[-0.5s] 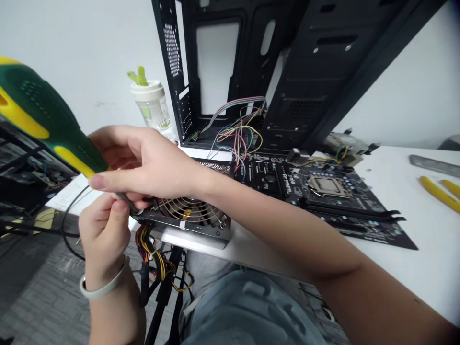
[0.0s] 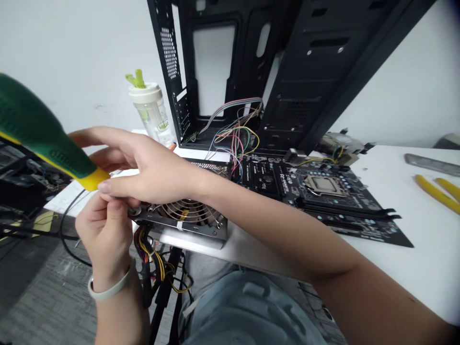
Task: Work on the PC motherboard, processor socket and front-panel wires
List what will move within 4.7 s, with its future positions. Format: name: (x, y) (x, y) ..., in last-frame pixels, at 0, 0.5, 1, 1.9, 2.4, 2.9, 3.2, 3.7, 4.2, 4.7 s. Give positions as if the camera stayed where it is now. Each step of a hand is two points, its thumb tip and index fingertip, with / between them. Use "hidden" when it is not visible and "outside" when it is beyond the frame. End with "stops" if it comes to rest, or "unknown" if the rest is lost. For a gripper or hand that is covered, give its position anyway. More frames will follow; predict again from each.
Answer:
green and yellow screwdriver: (61, 153) (73, 138) (71, 138) (80, 135) (83, 135) (61, 144) (72, 143) (68, 140) (73, 138) (66, 141)
right hand: (97, 181)/(63, 150) (85, 184)/(71, 156) (83, 187)/(74, 156) (70, 179)/(91, 165) (94, 179)/(65, 143) (67, 203)/(92, 172) (68, 209)/(99, 180) (76, 198)/(76, 166) (81, 192)/(62, 164) (76, 206)/(80, 169)

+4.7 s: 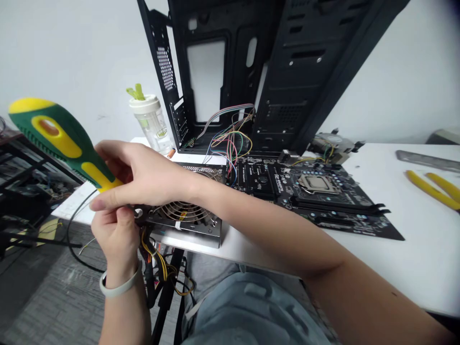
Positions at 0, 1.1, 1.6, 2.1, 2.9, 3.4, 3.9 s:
green and yellow screwdriver: (78, 153) (80, 151) (79, 153) (82, 152) (72, 157) (85, 148) (67, 159)
left hand: (126, 205)/(134, 198) (119, 201)/(137, 203) (127, 198)/(137, 205) (119, 204)/(141, 211) (130, 202)/(135, 200) (126, 201)/(138, 205) (132, 198)/(135, 199)
right hand: (85, 209)/(89, 176) (83, 201)/(92, 180) (79, 204)/(106, 185) (97, 192)/(70, 168) (90, 205)/(91, 180) (86, 201)/(111, 176) (95, 213)/(55, 190)

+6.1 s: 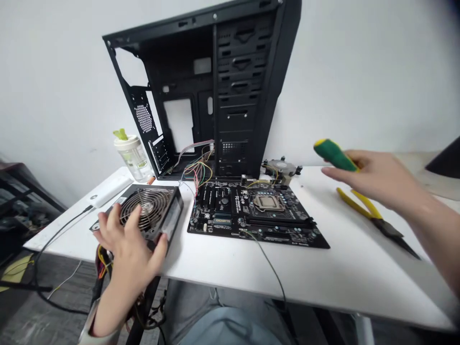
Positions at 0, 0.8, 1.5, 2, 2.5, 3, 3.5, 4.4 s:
green and yellow screwdriver: (346, 165) (331, 190) (330, 189) (323, 188) (313, 186) stops
power supply with fan grille and cables: (144, 217) (144, 197) (169, 194) stops
left hand: (164, 230)/(142, 202) (146, 204)/(154, 190) (280, 259)/(287, 253) (288, 298)/(295, 270) (287, 291)/(284, 275) (283, 282)/(284, 275) (281, 290)/(284, 278) (282, 290)/(282, 275)
right hand: (322, 166)/(327, 166) (331, 195)/(331, 187) (325, 192)/(327, 186) (293, 190)/(289, 186) (298, 194)/(287, 196) (295, 197)/(288, 198) (293, 197)/(287, 199) (290, 201)/(286, 201)

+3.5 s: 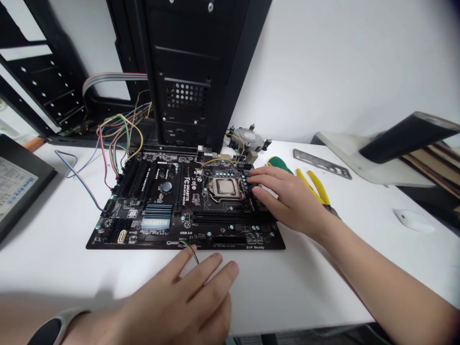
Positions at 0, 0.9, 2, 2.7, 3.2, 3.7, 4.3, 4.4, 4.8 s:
left hand: (220, 328)/(226, 302) (222, 329)/(225, 297) outside/(228, 303) outside/(228, 302) (221, 341)/(228, 300) (223, 338)/(228, 299) (222, 322)/(228, 300) (222, 323)/(227, 301) (220, 311)/(225, 301)
right hand: (254, 186)/(245, 184) (250, 190)/(244, 188) (248, 193)/(242, 193) (247, 194)/(242, 193) (248, 193)/(242, 192) (248, 193)/(242, 193) (248, 193)/(243, 192) (247, 193)/(243, 192) (267, 177)/(261, 182)

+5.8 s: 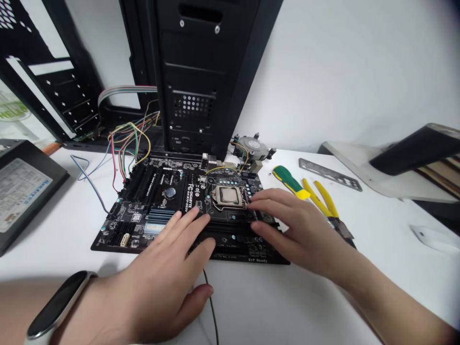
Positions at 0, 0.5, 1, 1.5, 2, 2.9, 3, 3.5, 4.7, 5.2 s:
left hand: (202, 278)/(214, 246) (200, 261)/(208, 220) (182, 234)/(200, 221) (187, 243)/(205, 226) (201, 264)/(209, 228) (206, 268)/(206, 234) stops
right hand: (256, 217)/(249, 214) (247, 233)/(238, 213) (286, 203)/(278, 226) (268, 209)/(281, 231) (263, 212)/(269, 226) (262, 217)/(266, 221) (263, 217)/(266, 220) (260, 217)/(263, 220) (256, 215)/(259, 216) (256, 214)/(260, 216)

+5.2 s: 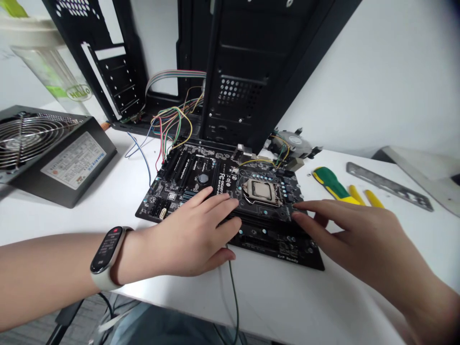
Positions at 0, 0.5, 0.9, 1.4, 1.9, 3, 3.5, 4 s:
left hand: (235, 248)/(236, 223) (235, 249)/(236, 224) (235, 248)/(235, 223) (236, 248)/(236, 223) (235, 249)/(237, 222) (235, 249)/(235, 223) (224, 227)/(225, 200) (270, 223)/(254, 192)
right hand: (298, 209)/(297, 213) (297, 210)/(295, 214) (297, 209)/(296, 214) (295, 209)/(294, 213) (291, 210)/(290, 212) (288, 206)/(284, 197) (95, 314)/(93, 248) (86, 307)/(91, 240)

